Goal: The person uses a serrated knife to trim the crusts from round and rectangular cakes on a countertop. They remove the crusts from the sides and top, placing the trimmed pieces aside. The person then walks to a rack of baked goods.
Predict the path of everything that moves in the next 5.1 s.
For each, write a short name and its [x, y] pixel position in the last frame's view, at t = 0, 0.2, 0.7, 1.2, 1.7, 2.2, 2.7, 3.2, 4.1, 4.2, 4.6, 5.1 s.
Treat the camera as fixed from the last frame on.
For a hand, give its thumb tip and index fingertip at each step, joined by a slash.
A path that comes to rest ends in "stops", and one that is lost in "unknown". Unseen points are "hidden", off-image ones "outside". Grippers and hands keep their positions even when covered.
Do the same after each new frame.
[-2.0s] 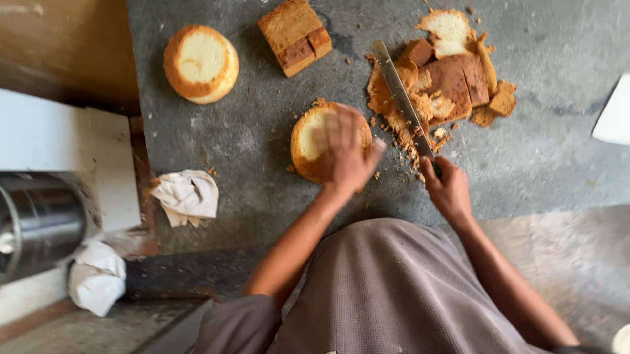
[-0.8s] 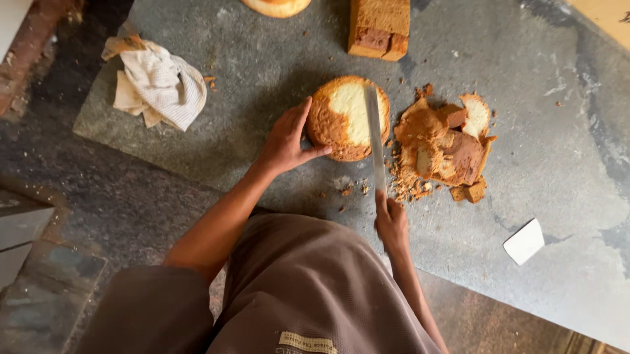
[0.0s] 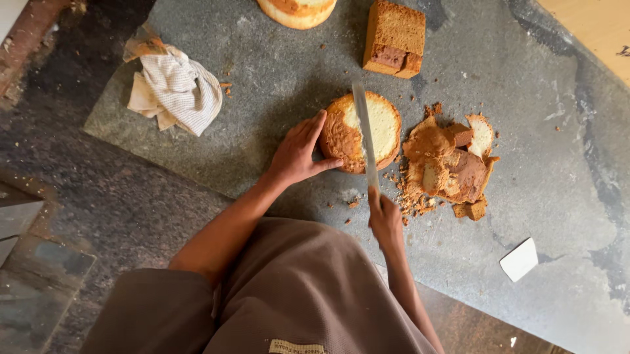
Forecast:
round sponge cake: [360, 132] [359, 131] [358, 133] [365, 133] [375, 130] [373, 137] [368, 160] [368, 148] [380, 145] [381, 147] [385, 147] [378, 148]
serrated knife with green handle: [370, 160] [368, 160] [358, 158] [369, 204] [436, 198] [423, 193] [409, 165] [397, 178] [393, 186] [393, 188] [395, 192] [408, 179]
left hand: [341, 165]/[322, 111] [340, 163]/[320, 110] [339, 166]/[319, 113] [337, 123]/[322, 94] [416, 164]/[424, 123] [387, 134]/[384, 102] [346, 155]/[332, 124] [356, 137]/[345, 112] [357, 139]/[341, 114] [357, 141]/[341, 115] [385, 158]/[390, 127] [385, 165]/[387, 129]
right hand: [373, 190]/[367, 210] [369, 188]/[363, 210] [362, 189]/[358, 210] [375, 238]/[369, 255] [418, 242]/[410, 249] [413, 229]/[409, 232] [399, 180]/[393, 183] [397, 199]/[387, 209] [390, 210]/[384, 219] [389, 210]/[382, 222] [397, 218]/[386, 231] [408, 201]/[398, 210]

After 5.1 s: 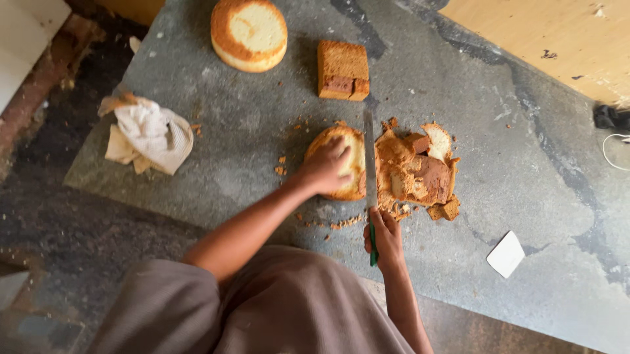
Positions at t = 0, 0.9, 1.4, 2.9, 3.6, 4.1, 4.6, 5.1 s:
round sponge cake: [342, 162] [340, 161] [342, 160] [351, 174] [349, 176] [352, 177] [395, 178] [351, 163]
serrated knife with green handle: [371, 185] [358, 199] [343, 190] [368, 184] [349, 214] [409, 193] [431, 210] [392, 206]
left hand: [351, 177]/[347, 145] [314, 172]/[306, 147] [314, 171]/[306, 145] [330, 202]/[315, 159] [309, 173]/[296, 160] [340, 168]/[310, 157] [403, 183]/[381, 152] [364, 172]/[349, 132]
right hand: [375, 206]/[368, 216] [360, 216]/[356, 238] [345, 209]/[344, 230] [371, 206]/[365, 226] [357, 240]/[363, 261] [412, 234]/[416, 233] [407, 235]/[422, 233] [384, 227]/[383, 234]

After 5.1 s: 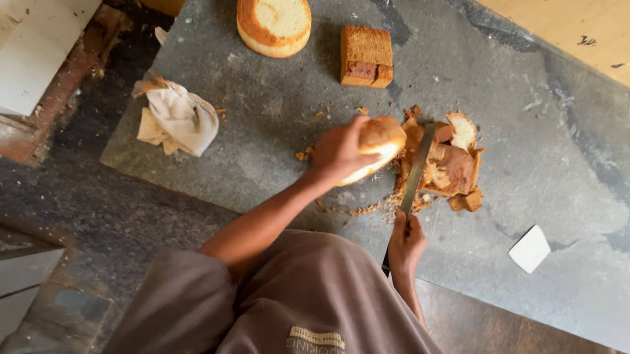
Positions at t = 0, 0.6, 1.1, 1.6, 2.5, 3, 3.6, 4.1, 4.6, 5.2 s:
round sponge cake: [370, 149] [188, 119] [368, 136] [380, 144] [377, 141] [389, 144] [391, 143] [400, 142] [385, 145] [377, 146]
serrated knife with green handle: [409, 195] [277, 147] [416, 159] [397, 156] [399, 157] [399, 159] [407, 156] [413, 168] [406, 180] [397, 178]
left hand: [383, 158]/[369, 118] [177, 110]/[152, 81] [357, 152]/[354, 113] [386, 156]/[376, 120] [382, 156]/[365, 122] [387, 161]/[362, 84] [385, 159]/[363, 86] [395, 155]/[372, 81] [378, 163]/[347, 90] [381, 157]/[363, 78]
right hand: [401, 216]/[399, 223] [287, 175]/[292, 175] [408, 196]/[412, 194] [400, 182]/[400, 176] [401, 180]/[407, 169] [398, 174]/[406, 162] [411, 184]/[413, 175] [411, 187]/[420, 177] [411, 203]/[410, 198] [400, 201]/[400, 194]

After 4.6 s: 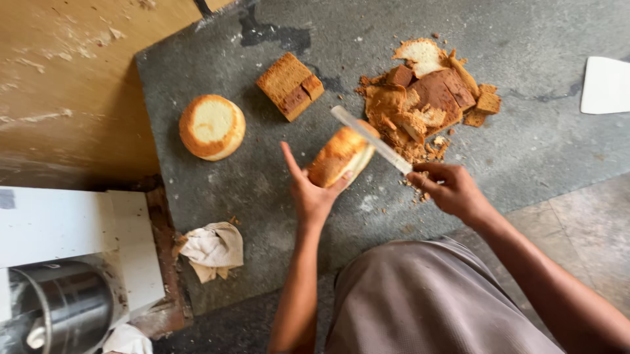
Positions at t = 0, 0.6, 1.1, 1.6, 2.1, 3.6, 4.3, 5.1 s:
round sponge cake: [343, 156] [337, 164] [344, 154] [335, 158] [344, 147] [348, 147] [340, 156] [327, 170]
serrated knife with green handle: [394, 158] [377, 171] [358, 166] [382, 161] [368, 156] [359, 156] [365, 152] [378, 164]
left hand: [349, 175]/[279, 147] [348, 167]/[278, 132] [361, 165]/[290, 131] [347, 170]/[275, 144] [362, 160]/[290, 134] [360, 162]/[294, 128] [357, 166]/[286, 136] [346, 179]/[269, 159]
right hand: [412, 176]/[413, 167] [393, 190]/[392, 180] [381, 185]/[381, 170] [397, 180]/[397, 165] [394, 180]/[396, 164] [384, 178]/[387, 165] [385, 174]/[387, 160] [395, 176]/[398, 161]

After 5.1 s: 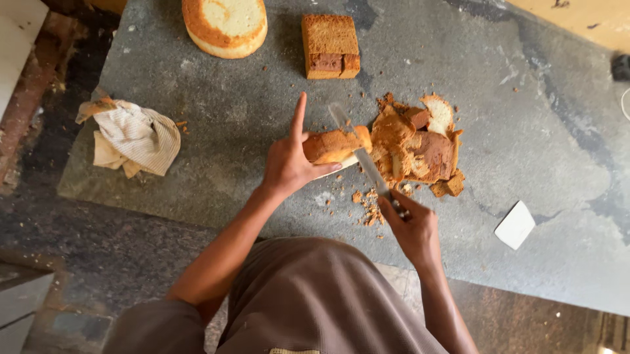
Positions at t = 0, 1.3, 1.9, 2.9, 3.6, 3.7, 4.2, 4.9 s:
round sponge cake: [338, 148] [355, 149] [345, 140] [341, 150] [338, 152] [342, 151] [342, 148] [355, 147]
serrated knife with green handle: [373, 173] [377, 156] [364, 175] [374, 158] [372, 166] [363, 157] [372, 167] [367, 160]
left hand: [343, 167]/[297, 97] [361, 168]/[321, 106] [351, 154]/[302, 87] [341, 168]/[297, 103] [340, 165]/[301, 92] [343, 167]/[307, 95] [346, 158]/[307, 88] [358, 165]/[322, 90]
right hand: [382, 193]/[388, 182] [382, 184]/[391, 176] [375, 196]/[383, 184] [376, 184]/[377, 179] [375, 191]/[377, 182] [372, 190]/[373, 180] stops

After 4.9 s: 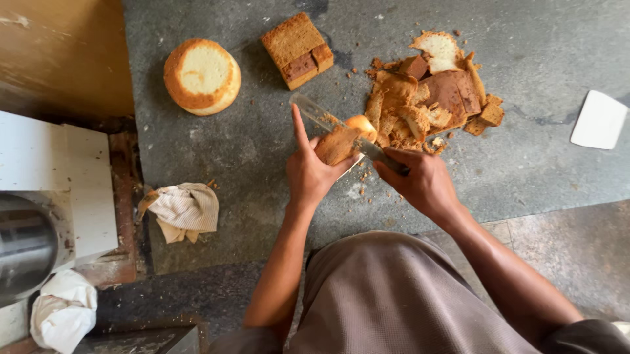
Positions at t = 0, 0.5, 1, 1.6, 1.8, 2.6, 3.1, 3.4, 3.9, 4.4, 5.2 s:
round sponge cake: [345, 142] [353, 142] [358, 133] [358, 133] [348, 143] [349, 148] [355, 147] [357, 142] [373, 134] [384, 131] [374, 140]
serrated knife with green handle: [365, 147] [365, 153] [385, 143] [407, 131] [408, 153] [387, 168] [383, 151] [398, 155] [395, 148] [392, 152] [400, 129]
left hand: [358, 156]/[289, 108] [367, 161]/[298, 110] [365, 151]/[299, 105] [366, 147]/[298, 101] [351, 156]/[275, 111] [358, 157]/[287, 110] [362, 166]/[293, 121] [365, 156]/[297, 110] [381, 152]/[315, 98] [386, 153]/[323, 101] [378, 163]/[323, 113]
right hand: [381, 172]/[383, 158] [376, 170]/[379, 151] [399, 167]/[402, 152] [419, 159]/[417, 154] [420, 169]/[413, 168] [392, 185]/[395, 168] [392, 171]/[392, 158] [406, 174]/[410, 159] [406, 169]/[410, 155] [401, 172]/[405, 158] [409, 151]/[411, 140]

